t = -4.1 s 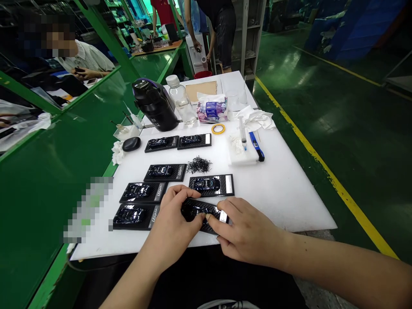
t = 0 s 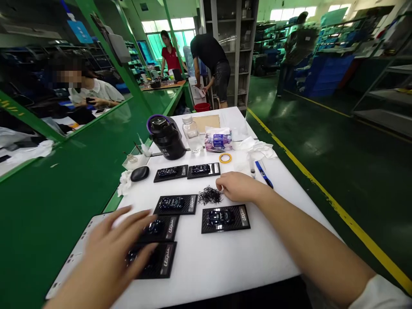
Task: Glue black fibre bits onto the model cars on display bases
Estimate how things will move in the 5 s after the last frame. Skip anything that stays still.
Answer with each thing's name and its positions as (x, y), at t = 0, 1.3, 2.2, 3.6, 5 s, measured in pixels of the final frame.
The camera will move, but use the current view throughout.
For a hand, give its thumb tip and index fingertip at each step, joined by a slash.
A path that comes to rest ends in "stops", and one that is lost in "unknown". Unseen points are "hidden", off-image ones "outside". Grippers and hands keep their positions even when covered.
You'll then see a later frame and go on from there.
right hand: (226, 190)/(221, 193) (211, 202)/(213, 204) (207, 198)/(206, 201) (187, 250)/(184, 248) (168, 278)/(151, 263)

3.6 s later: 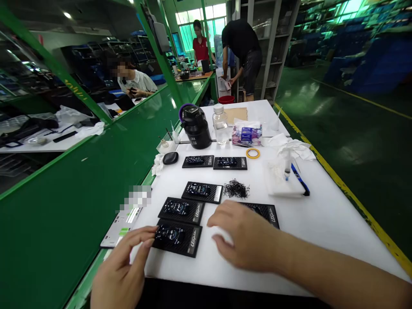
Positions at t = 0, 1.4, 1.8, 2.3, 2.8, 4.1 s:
left hand: (149, 237)/(153, 234) (170, 231)/(162, 217) (173, 230)/(162, 217) (167, 232)/(158, 217) (171, 232)/(160, 217) (167, 233)/(157, 221)
right hand: (216, 233)/(212, 230) (194, 253)/(180, 237) (197, 254)/(181, 235) (193, 256)/(180, 238) (187, 265)/(180, 239) (188, 264)/(180, 238)

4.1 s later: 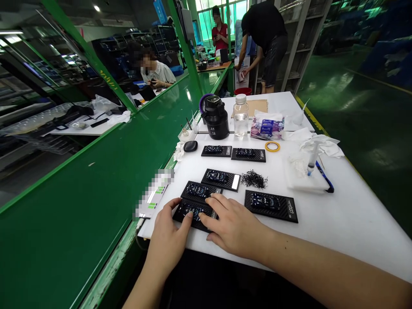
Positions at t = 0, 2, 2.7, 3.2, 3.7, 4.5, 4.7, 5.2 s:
black model car on display base: (194, 215) (204, 223) (114, 244) outside hidden hidden hidden hidden
left hand: (190, 210)/(180, 199) (193, 229)/(194, 204) unknown
right hand: (208, 238)/(201, 216) (269, 167)/(264, 169) (271, 177)/(269, 180) (261, 169)/(262, 167) (255, 161)/(261, 161) (254, 166)/(252, 167) (255, 168)/(252, 170) (255, 165)/(252, 170)

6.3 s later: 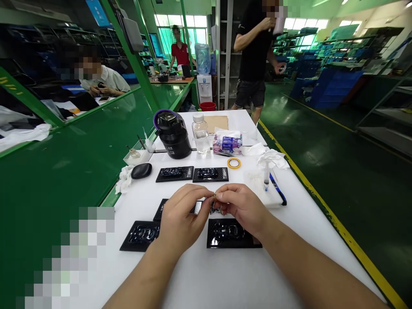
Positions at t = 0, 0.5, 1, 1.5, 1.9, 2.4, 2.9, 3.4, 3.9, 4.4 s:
black model car on display base: (142, 236) (142, 236) (143, 244) (141, 250) (138, 261) stops
left hand: (209, 198)/(213, 198) (212, 195)/(216, 201) (100, 248)/(109, 246) (128, 263)/(135, 259) (134, 267)/(139, 262) (134, 266)/(138, 266) (121, 269)/(123, 268) (133, 267)/(136, 267) (138, 256)/(132, 241) (139, 255)/(132, 242)
right hand: (216, 198)/(213, 201) (219, 199)/(216, 203) (176, 265)/(168, 247) (167, 269)/(160, 245) (156, 291)/(150, 263) (154, 290)/(144, 268) (156, 283)/(150, 262) (157, 284)/(146, 264) (155, 288)/(145, 265) (158, 284)/(145, 262)

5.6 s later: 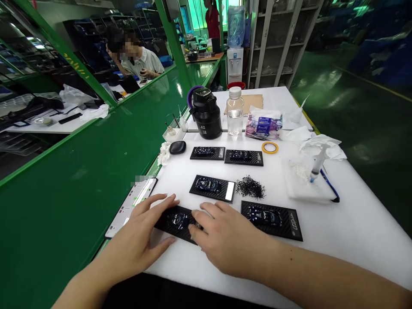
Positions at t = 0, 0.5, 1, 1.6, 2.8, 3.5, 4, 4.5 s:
black model car on display base: (179, 222) (112, 238) outside hidden hidden hidden hidden hidden
black model car on display base: (212, 188) (209, 187) (201, 203) (201, 203) (201, 203) (201, 203) (201, 203) (196, 202)
tiny black fibre bit: hidden hidden hidden hidden (229, 158) (236, 166) (237, 169) hidden
right hand: (203, 237)/(198, 230) (228, 199)/(227, 189) (240, 178)/(238, 179) (238, 165)/(237, 168) (235, 162)/(233, 161) (240, 171)/(241, 175) (239, 172)/(242, 177) (214, 217)/(212, 201)

